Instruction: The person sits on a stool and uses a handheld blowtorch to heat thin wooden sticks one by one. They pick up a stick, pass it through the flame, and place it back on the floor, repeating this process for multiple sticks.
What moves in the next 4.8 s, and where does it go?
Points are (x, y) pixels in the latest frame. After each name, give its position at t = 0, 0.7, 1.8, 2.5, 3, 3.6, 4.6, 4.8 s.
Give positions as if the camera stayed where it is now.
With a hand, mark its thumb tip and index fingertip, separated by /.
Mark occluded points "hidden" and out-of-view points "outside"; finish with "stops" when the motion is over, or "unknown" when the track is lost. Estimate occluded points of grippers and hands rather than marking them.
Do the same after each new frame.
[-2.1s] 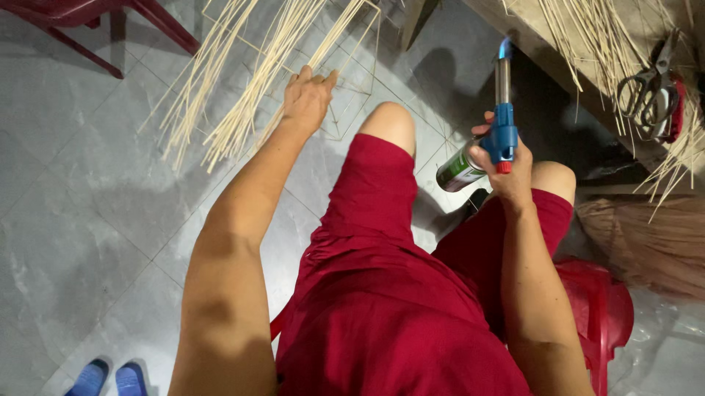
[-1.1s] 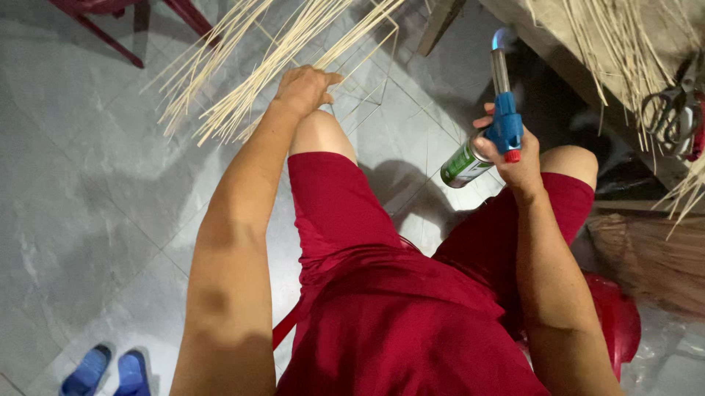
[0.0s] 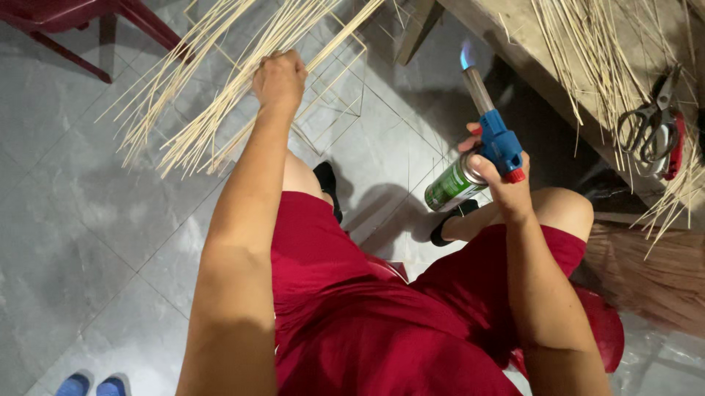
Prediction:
blue blowtorch on green gas canister: (492, 148) (485, 149) (532, 142) (494, 147) (500, 140) (482, 138) stops
thin wooden stick: hidden (335, 42) (455, 50) (336, 22) hidden hidden hidden hidden
left hand: (313, 56)/(307, 56) (323, 47)/(319, 47) (378, 88)/(375, 87) (305, 39)/(305, 40) (454, 192)/(464, 99) (464, 179)/(469, 97) stops
right hand: (472, 160)/(475, 128) (466, 161)/(467, 132) (511, 147)/(514, 122) (474, 156)/(475, 129) (475, 150)/(481, 121) (480, 162)/(516, 142) (485, 163)/(490, 181) (485, 163)/(488, 182)

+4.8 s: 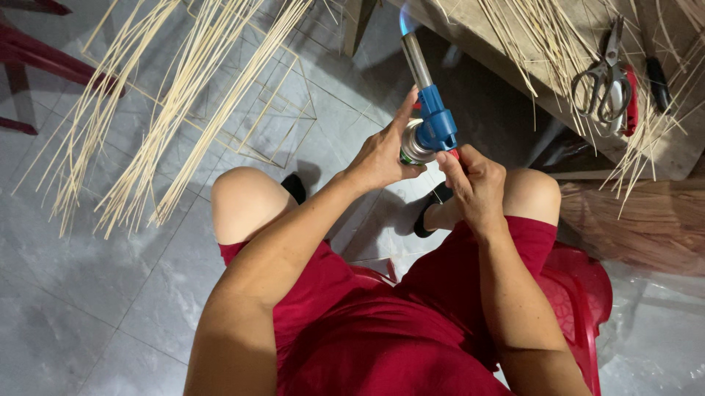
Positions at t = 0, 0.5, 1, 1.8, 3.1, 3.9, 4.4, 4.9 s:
blue blowtorch on green gas canister: (431, 124) (432, 126) (433, 126) (432, 126) (431, 128) (452, 137) (448, 141) (443, 141)
left hand: (423, 172)/(407, 85) (421, 174)/(408, 86) (421, 174)/(408, 86) (421, 174)/(407, 86) (425, 170)/(407, 85) (292, 86)/(287, 60) (215, 60)/(211, 59) (234, 72)/(237, 75)
right hand: (441, 153)/(448, 170) (441, 152)/(444, 168) (442, 152)/(444, 168) (442, 152)/(443, 169) (418, 170)/(449, 129) (427, 151)/(436, 114) (425, 151)/(429, 119) (420, 154)/(424, 121)

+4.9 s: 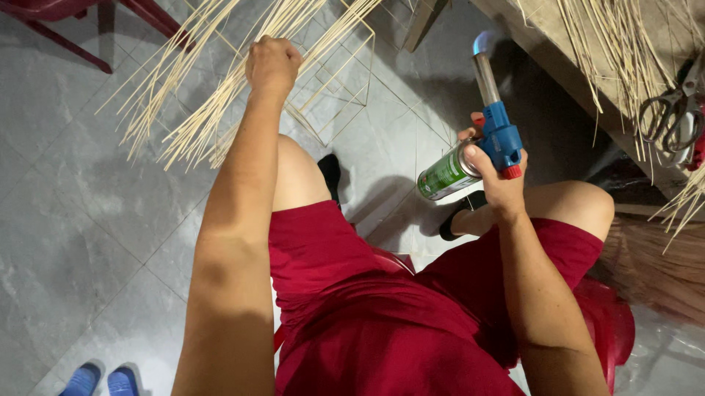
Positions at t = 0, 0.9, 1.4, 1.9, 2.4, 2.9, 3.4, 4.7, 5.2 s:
blue blowtorch on green gas canister: (493, 141) (493, 140) (492, 139) (492, 138) (496, 138) (515, 143) (507, 159) (586, 148) (546, 151)
thin wooden stick: hidden hidden hidden (270, 61) (261, 75) (462, 2) (498, 17) (523, 40) (511, 33)
left hand: (303, 39)/(304, 43) (292, 27)/(290, 24) (299, 38)/(297, 32) (289, 35)/(287, 21) (261, 69)/(263, 60) (398, 50)/(401, 37) (403, 70)/(407, 60) (397, 87)/(403, 77) (399, 81)/(406, 71)
right hand: (468, 149)/(477, 118) (468, 146)/(477, 117) (467, 145)/(476, 116) (467, 145)/(476, 116) (470, 145)/(479, 116) (492, 145)/(501, 112) (479, 169)/(484, 139) (564, 147)/(577, 114) (520, 161)/(531, 130)

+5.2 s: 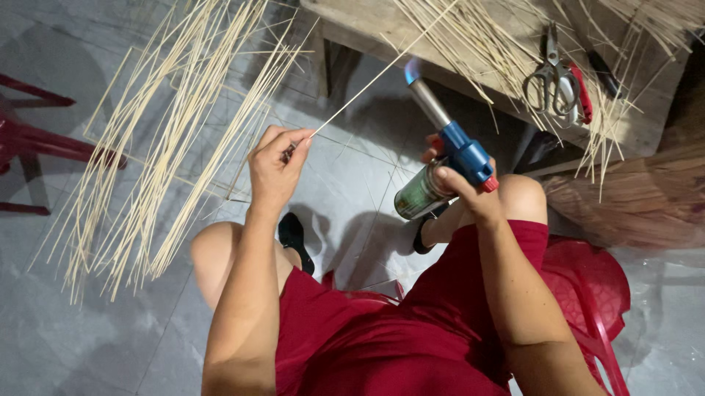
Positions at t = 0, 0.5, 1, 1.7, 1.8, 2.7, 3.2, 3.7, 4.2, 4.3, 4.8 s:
blue blowtorch on green gas canister: (459, 156) (425, 175) (433, 167) (455, 136) (450, 138) (456, 147) (430, 151) (464, 138) (417, 167) (424, 159) (414, 169)
thin wooden stick: (386, 69) (362, 76) (420, 89) (486, 100) (478, 104) (376, 81) (464, 103) (429, 103) (369, 82) (377, 81) (362, 83)
left hand: (308, 139)/(310, 129) (317, 127)/(313, 111) (352, 144)/(345, 138) (344, 162)/(351, 158) (333, 150)/(339, 144) (325, 142)/(332, 133) (370, 174)/(377, 164) (330, 153)/(338, 152) (319, 136)/(326, 130) stops
right hand: (441, 172)/(440, 142) (409, 194)/(403, 165) (414, 183)/(409, 145) (434, 144)/(437, 111) (429, 152)/(430, 118) (435, 157)/(434, 125) (412, 164)/(409, 133) (446, 146)/(449, 105) (401, 185)/(396, 161) (406, 175)/(402, 150) (399, 189)/(393, 161)

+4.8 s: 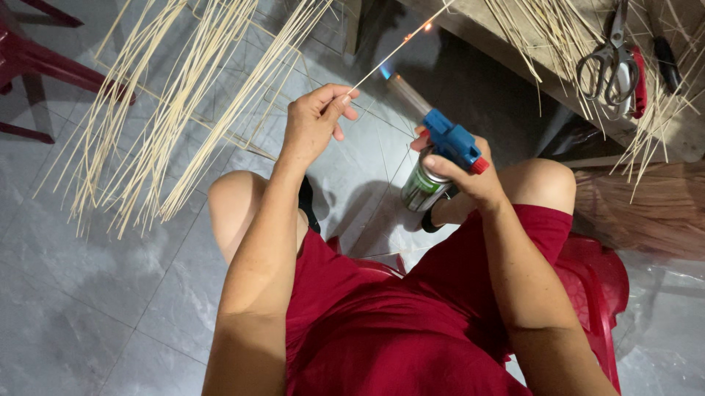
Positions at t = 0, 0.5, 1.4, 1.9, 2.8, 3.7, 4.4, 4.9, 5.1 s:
blue blowtorch on green gas canister: (447, 143) (456, 137) (493, 118) (520, 115) (486, 125) (523, 125) (508, 129) (462, 123) (446, 107)
thin wooden stick: (404, 42) (369, 41) (403, 40) (421, 36) (406, 30) (480, 8) (465, 12) stops
left hand: (348, 97)/(356, 92) (340, 94)/(353, 83) (348, 102)/(355, 102) (348, 108)/(355, 109) (347, 103)/(352, 95) (435, 35)/(436, 25) (430, 80)/(432, 46) (448, 175)/(438, 109) (439, 159)/(422, 96)
right hand: (429, 162)/(425, 132) (437, 153)/(435, 125) (468, 126)/(473, 99) (499, 117)/(507, 91) (463, 133)/(467, 107) (498, 133)/(506, 104) (484, 138)/(492, 108) (443, 150)/(459, 95) (459, 148)/(490, 98)

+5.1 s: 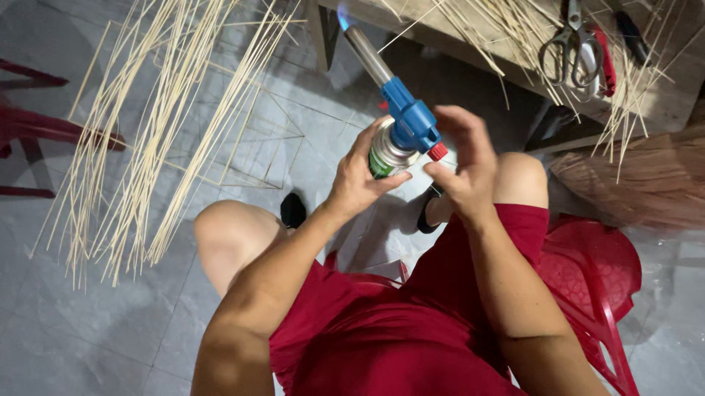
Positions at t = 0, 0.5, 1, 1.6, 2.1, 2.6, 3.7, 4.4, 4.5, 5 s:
right hand: (421, 166)/(446, 112) (429, 158)/(458, 142) (429, 157)/(455, 151) (431, 156)/(455, 151) stops

